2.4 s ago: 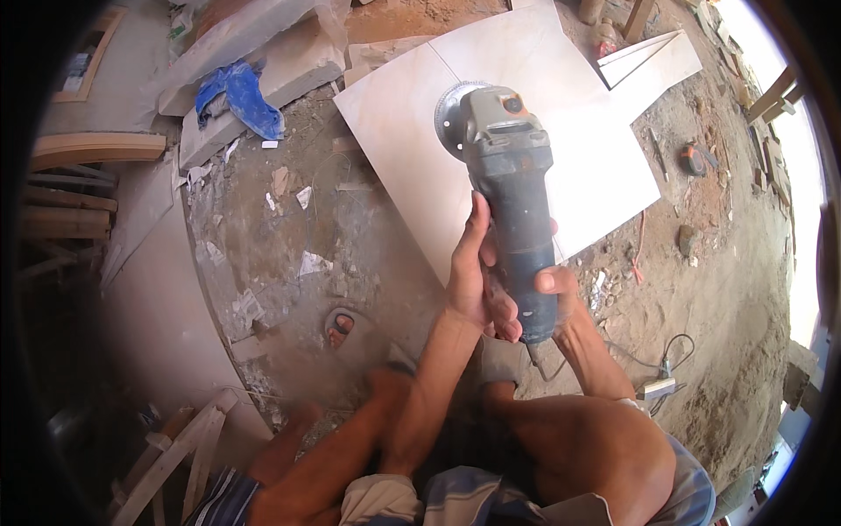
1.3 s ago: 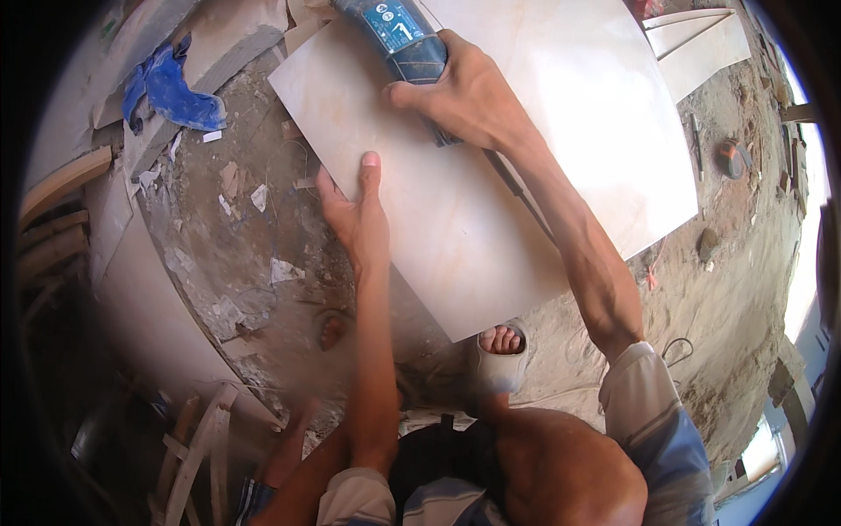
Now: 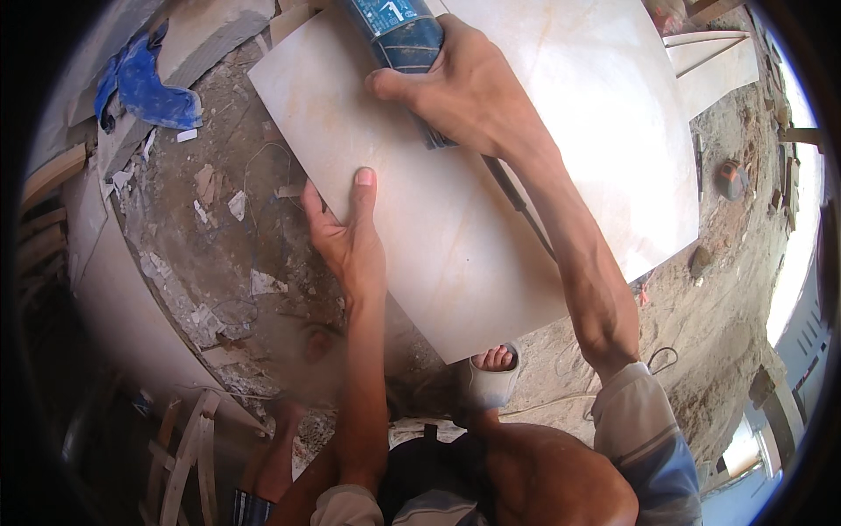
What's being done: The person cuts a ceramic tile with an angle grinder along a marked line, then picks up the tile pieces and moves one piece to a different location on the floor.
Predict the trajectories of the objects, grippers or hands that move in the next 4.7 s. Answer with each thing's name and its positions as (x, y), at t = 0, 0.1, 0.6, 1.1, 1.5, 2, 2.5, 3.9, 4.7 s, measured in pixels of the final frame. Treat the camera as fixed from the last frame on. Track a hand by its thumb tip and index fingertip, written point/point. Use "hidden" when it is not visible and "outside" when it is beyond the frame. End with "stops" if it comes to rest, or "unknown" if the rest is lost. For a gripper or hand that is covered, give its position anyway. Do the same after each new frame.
blue angle grinder: (392, 18) (391, 19) (390, 17) (390, 16) (389, 16) (389, 13) (396, 17) (409, 37) (422, 55)
right hand: (383, 84)/(427, 53) (386, 86)/(429, 56) (385, 75)/(431, 56) (387, 84)/(432, 62) (382, 80)/(428, 61) (383, 82)/(429, 68) (388, 81)/(434, 70) (395, 118)/(436, 85) (412, 135)/(452, 104)

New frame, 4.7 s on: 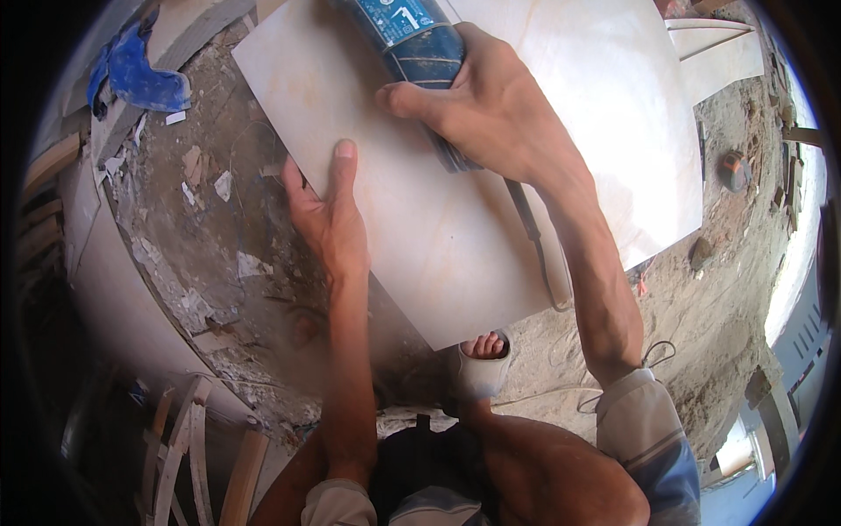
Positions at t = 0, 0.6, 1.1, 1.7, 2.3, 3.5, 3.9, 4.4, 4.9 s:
blue angle grinder: (405, 25) (418, 41) (425, 54) (437, 74) (447, 93) (471, 133) (478, 147) (487, 162) (493, 179)
right hand: (392, 105)/(439, 76) (411, 126)/(453, 95) (418, 140)/(459, 106) (430, 162)/(467, 127) (443, 183)/(475, 144) (462, 221)/(491, 182) (468, 236)/(497, 191) (476, 251)/(503, 204) (483, 265)/(508, 219)

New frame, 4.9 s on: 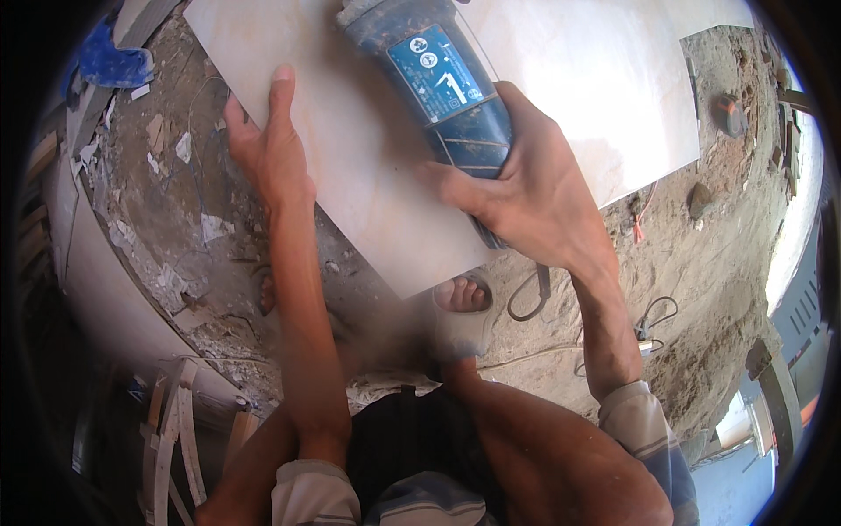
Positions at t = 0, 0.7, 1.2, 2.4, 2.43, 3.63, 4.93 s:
blue angle grinder: (443, 83) (459, 110) (466, 127) (485, 165) (486, 165) (500, 196) (514, 223)
right hand: (435, 176)/(469, 133) (449, 203)/(479, 156) (458, 218)/(486, 169) (479, 254)/(501, 199) (479, 255)/(501, 201) (492, 280)/(511, 223) (504, 307)/(522, 243)

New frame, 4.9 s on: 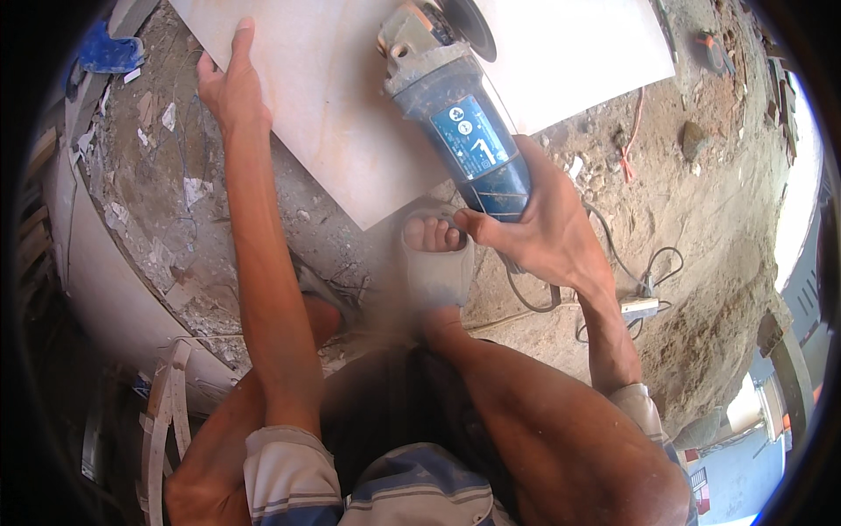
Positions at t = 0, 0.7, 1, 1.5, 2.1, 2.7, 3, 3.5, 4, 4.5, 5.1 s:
blue angle grinder: (469, 134) (479, 149) (483, 156) (491, 168) (496, 180) (500, 189) (504, 195) (509, 203) (513, 211) (517, 217) (521, 224)
left hand: (252, 20)/(228, 34) (249, 23)/(228, 33) (249, 23)/(225, 34) (250, 23)/(220, 39) (248, 23)/(221, 36) (246, 23)/(222, 34) (247, 23)/(220, 36) (246, 22)/(221, 34) (246, 22)/(222, 32) (247, 20)/(224, 31) (241, 17)/(211, 30)
right hand: (466, 223)/(485, 161) (475, 239)/(494, 173) (479, 245)/(498, 182) (488, 251)/(506, 193) (493, 261)/(510, 208) (497, 271)/(516, 215) (499, 274)/(517, 218) (505, 281)/(522, 225) (508, 285)/(525, 229) (513, 291)/(530, 237) (514, 297)/(532, 245)

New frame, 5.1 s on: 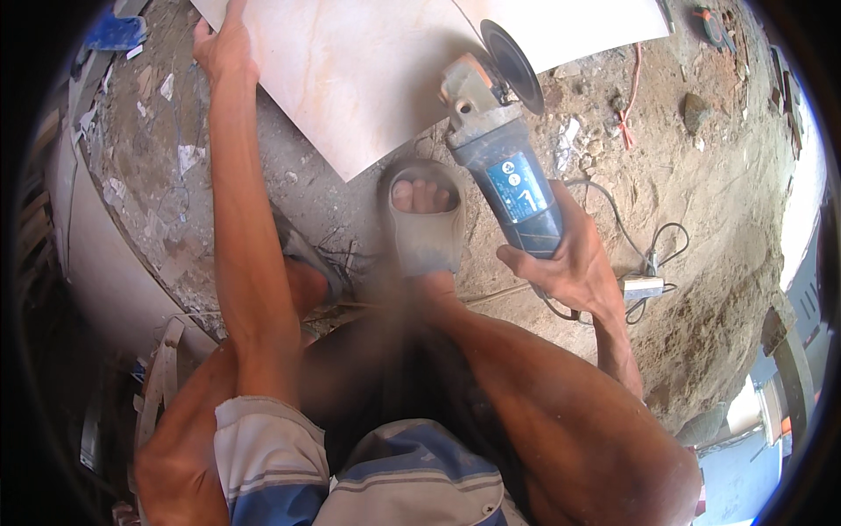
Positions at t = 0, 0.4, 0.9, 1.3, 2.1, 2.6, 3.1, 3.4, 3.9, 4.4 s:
blue angle grinder: (513, 178) (516, 182) (528, 208) (467, 93) outside outside outside stops
left hand: outside/(210, 5) outside/(212, 6) outside/(223, 10) outside/(231, 9) outside/(234, 15) stops
right hand: (506, 254)/(525, 202) (510, 258)/(529, 205) (521, 285)/(542, 232) (461, 195)/(488, 120) outside outside outside stops

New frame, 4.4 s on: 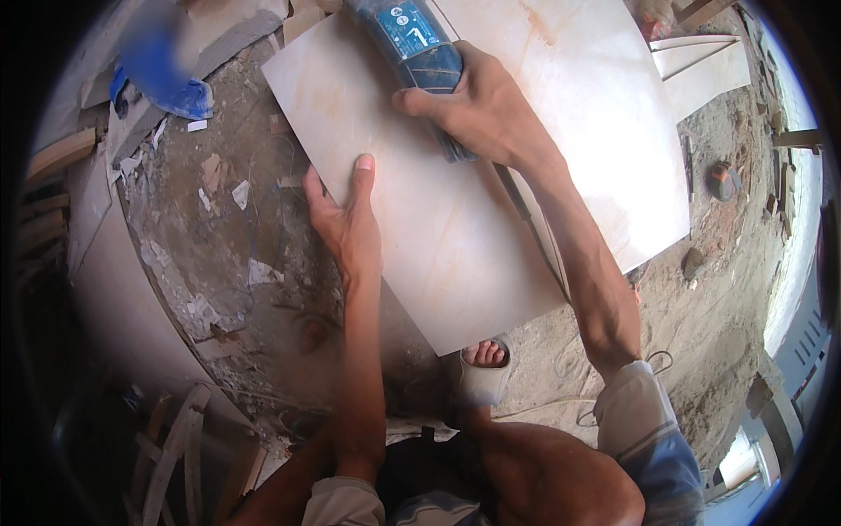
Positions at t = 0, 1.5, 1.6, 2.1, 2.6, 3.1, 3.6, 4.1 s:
blue angle grinder: (411, 36) (394, 11) (394, 12) (398, 18) (400, 21) (408, 29) (404, 26) (411, 38)
right hand: (406, 106)/(440, 75) (382, 83)/(423, 56) (381, 85)/(423, 57) (392, 86)/(431, 73) (389, 96)/(430, 65) (402, 101)/(436, 81) (399, 99)/(436, 82) (410, 112)/(445, 94)

